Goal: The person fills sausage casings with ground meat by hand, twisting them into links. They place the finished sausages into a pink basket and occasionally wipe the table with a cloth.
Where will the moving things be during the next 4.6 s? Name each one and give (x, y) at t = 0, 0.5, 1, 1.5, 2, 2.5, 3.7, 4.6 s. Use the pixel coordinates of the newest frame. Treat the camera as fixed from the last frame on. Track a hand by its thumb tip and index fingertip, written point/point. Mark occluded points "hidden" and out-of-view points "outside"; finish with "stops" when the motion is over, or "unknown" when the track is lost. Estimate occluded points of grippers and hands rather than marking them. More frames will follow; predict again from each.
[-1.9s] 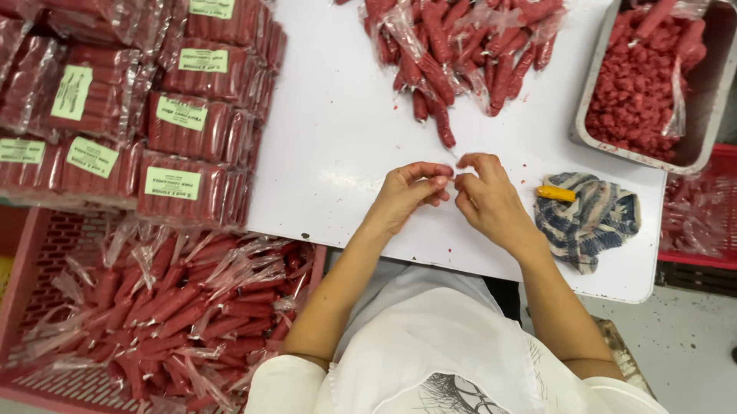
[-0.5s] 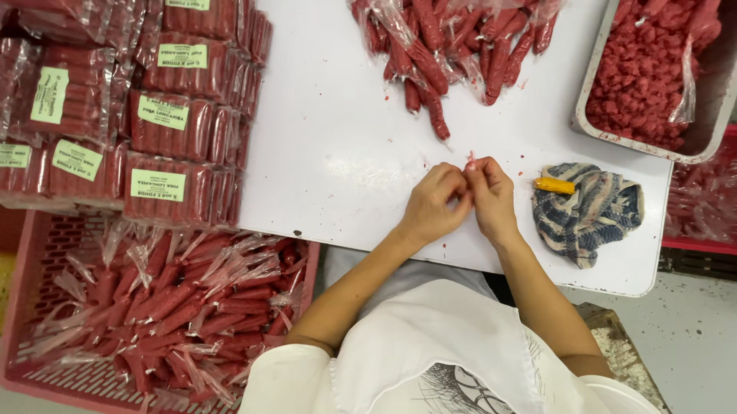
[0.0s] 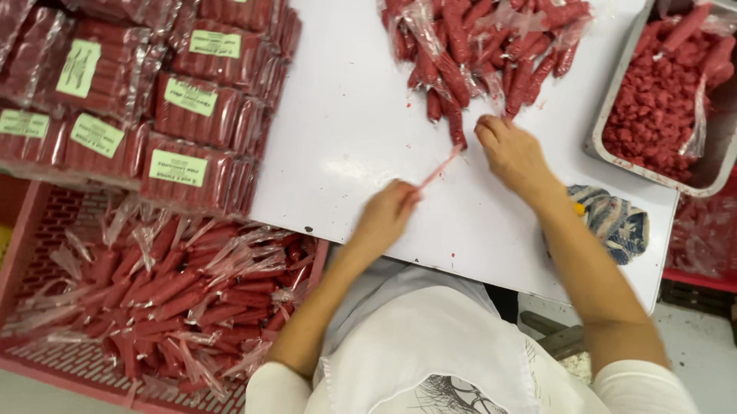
red sausage in clear casing: (517, 90) (475, 156) (462, 221) (462, 180) (549, 219) (498, 182) (516, 227) (475, 204)
left hand: (417, 195)/(417, 194) (441, 187)/(440, 153) (486, 195)/(480, 219) (466, 173)/(469, 181) (572, 201)/(565, 209) (510, 180)/(508, 181) (491, 204)/(490, 201) (474, 204)/(471, 203)
right hand: (487, 138)/(479, 132) (514, 137)/(514, 136) (520, 162)/(522, 163) (477, 177)/(483, 173) (630, 168)/(636, 167) (531, 174)/(523, 144) (510, 208)/(504, 201) (466, 191)/(463, 188)

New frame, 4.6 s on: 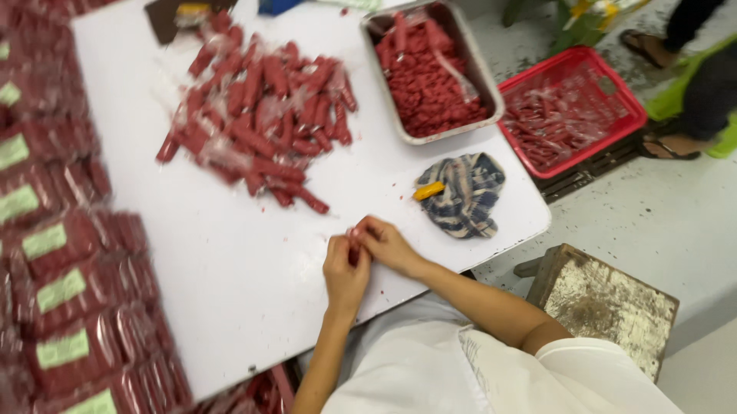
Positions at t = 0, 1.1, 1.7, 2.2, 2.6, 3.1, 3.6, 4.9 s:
red sausage in clear casing: (309, 199) (331, 239) (363, 263) (348, 268) (346, 205) (349, 247) (368, 248) (363, 228)
left hand: (360, 244)/(356, 246) (318, 215)/(326, 207) (353, 225)/(361, 235) (331, 242)/(349, 246) (335, 232)/(330, 225) (336, 230)/(334, 222) (363, 233)/(357, 235) (365, 225)/(366, 221)
right hand: (356, 235)/(352, 234) (338, 262)/(332, 250) (339, 208)/(338, 204) (289, 205)/(297, 208) (344, 227)/(360, 232) (359, 232)/(350, 242) (370, 222)/(364, 217) (368, 187)/(370, 190)

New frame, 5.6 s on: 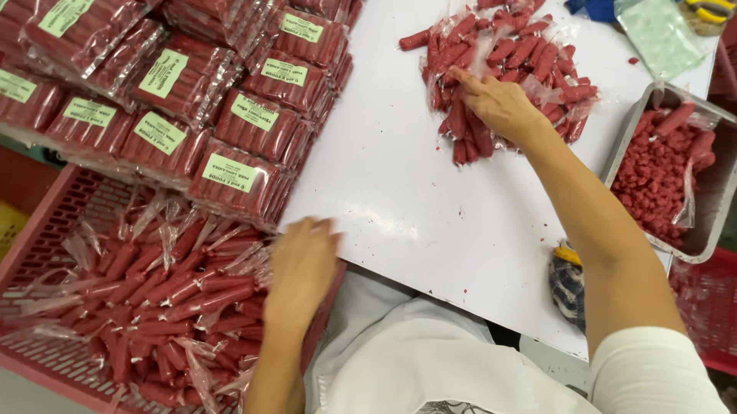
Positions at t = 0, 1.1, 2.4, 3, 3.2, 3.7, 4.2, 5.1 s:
red sausage in clear casing: (463, 78) (427, 193) (474, 243) (476, 240) (490, 236) (345, 226) (306, 247) hidden
red sausage in clear casing: hidden hidden hidden hidden hidden hidden (479, 110) (486, 252)
left hand: (338, 234)/(332, 228) (432, 232)/(439, 231) (477, 228)/(475, 228) (488, 236)/(481, 236) (493, 232)/(493, 231) (375, 225)/(364, 219) (484, 114)/(485, 107) (500, 240)/(505, 247)
right hand: (481, 100)/(477, 100) (465, 206)/(473, 215) (484, 232)/(480, 230) (487, 220)/(482, 224) (507, 216)/(502, 220) (465, 215)/(461, 215) (491, 227)/(483, 214) (514, 251)/(516, 225)

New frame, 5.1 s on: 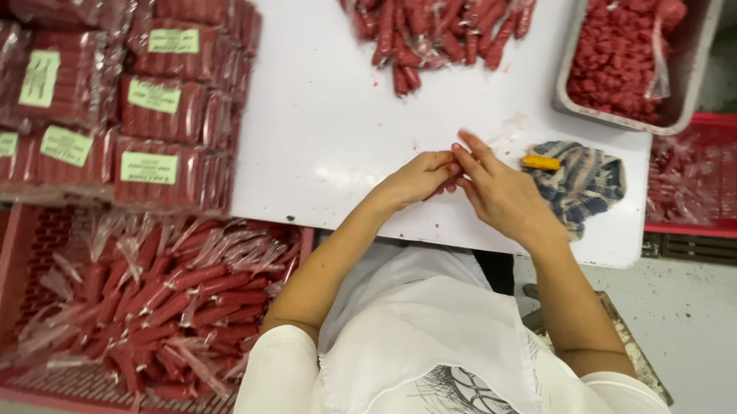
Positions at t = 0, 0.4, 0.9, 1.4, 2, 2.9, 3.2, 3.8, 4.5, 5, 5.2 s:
red sausage in clear casing: (443, 182) (487, 196) (415, 217) (455, 140) (440, 169) (439, 169) (437, 172) (438, 166) (369, 173) hidden hidden
left hand: (457, 166)/(466, 172) (511, 176)/(503, 186) (434, 193)/(425, 206) (468, 144)/(469, 142) (433, 164)/(436, 157) (433, 159)/(432, 159) (437, 165)/(440, 166) (456, 169)/(450, 164) (382, 163)/(386, 164) (364, 166)/(364, 171) (408, 94)/(407, 93)
right hand: (468, 173)/(462, 145) (514, 182)/(525, 177) (541, 120)/(549, 126) (477, 153)/(472, 122) (452, 169)/(451, 168) (442, 160)/(439, 151) (444, 163)/(443, 161) (455, 165)/(448, 151) (424, 54)/(423, 57) (391, 88)/(400, 58) (409, 125)/(414, 98)

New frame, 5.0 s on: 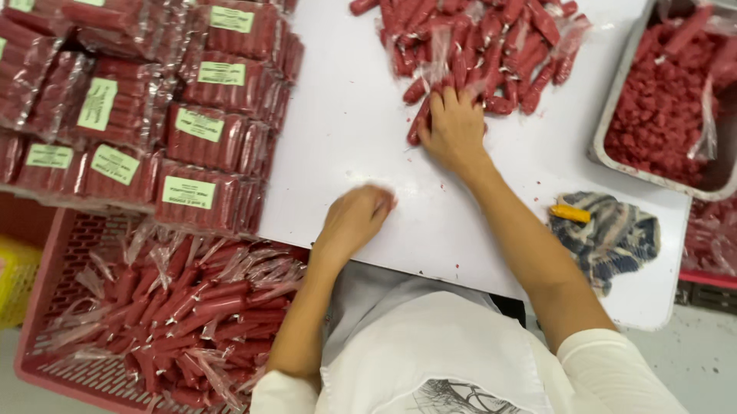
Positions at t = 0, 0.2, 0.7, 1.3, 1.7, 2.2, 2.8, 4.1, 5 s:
red sausage in clear casing: hidden hidden (458, 175) (463, 223) (509, 205) (542, 219) (436, 194) (445, 214) (463, 213)
handful of red cased sausages: (458, 113) (465, 127) (470, 148) (464, 144) stops
left hand: (389, 203)/(389, 205) (439, 132)/(437, 130) (466, 155)/(458, 149) (493, 195)/(487, 215) (527, 185)/(534, 191) (574, 195)/(568, 203) (443, 190)/(454, 193) (439, 201)/(438, 199) (475, 212)/(469, 209)
right hand: (421, 122)/(434, 95) (436, 161)/(443, 134) (477, 133)/(472, 128) (499, 167)/(509, 175) (547, 198)/(543, 159) (577, 201)/(587, 196) (629, 130)/(613, 86) (450, 205)/(442, 186) (481, 199)/(476, 204)

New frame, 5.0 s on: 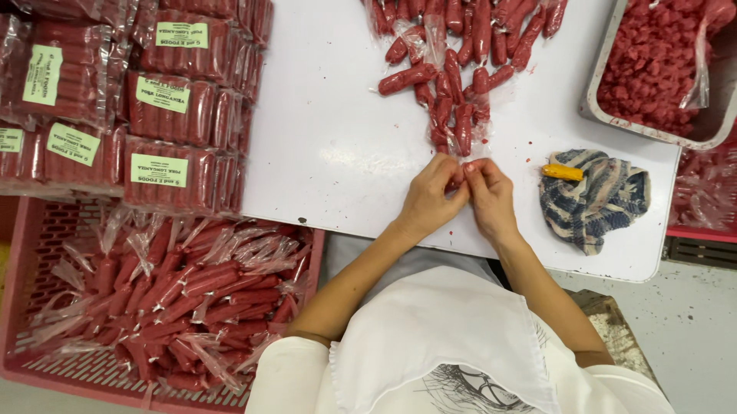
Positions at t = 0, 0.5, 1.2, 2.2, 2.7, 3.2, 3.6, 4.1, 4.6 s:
red sausage in clear casing: (454, 182) (399, 188) hidden hidden hidden hidden hidden hidden hidden
red sausage in clear casing: (407, 79) (407, 79) (445, 150) (415, 186) (501, 169) (493, 184) (432, 149) (418, 172) (452, 185)
left hand: (466, 180)/(460, 177) (412, 178)/(416, 175) (459, 129)/(465, 114) (415, 166)/(429, 160) (531, 140)/(531, 152) (544, 151)/(534, 167) (443, 157)/(443, 154) (421, 174)/(421, 164) (455, 176)/(454, 175)
right hand: (471, 166)/(466, 171) (446, 113)/(445, 112) (479, 121)/(469, 111) (448, 133)/(423, 103) (532, 147)/(548, 146) (616, 99)/(624, 96) (470, 162)/(453, 124) (441, 178)/(439, 176) (466, 175)/(463, 157)

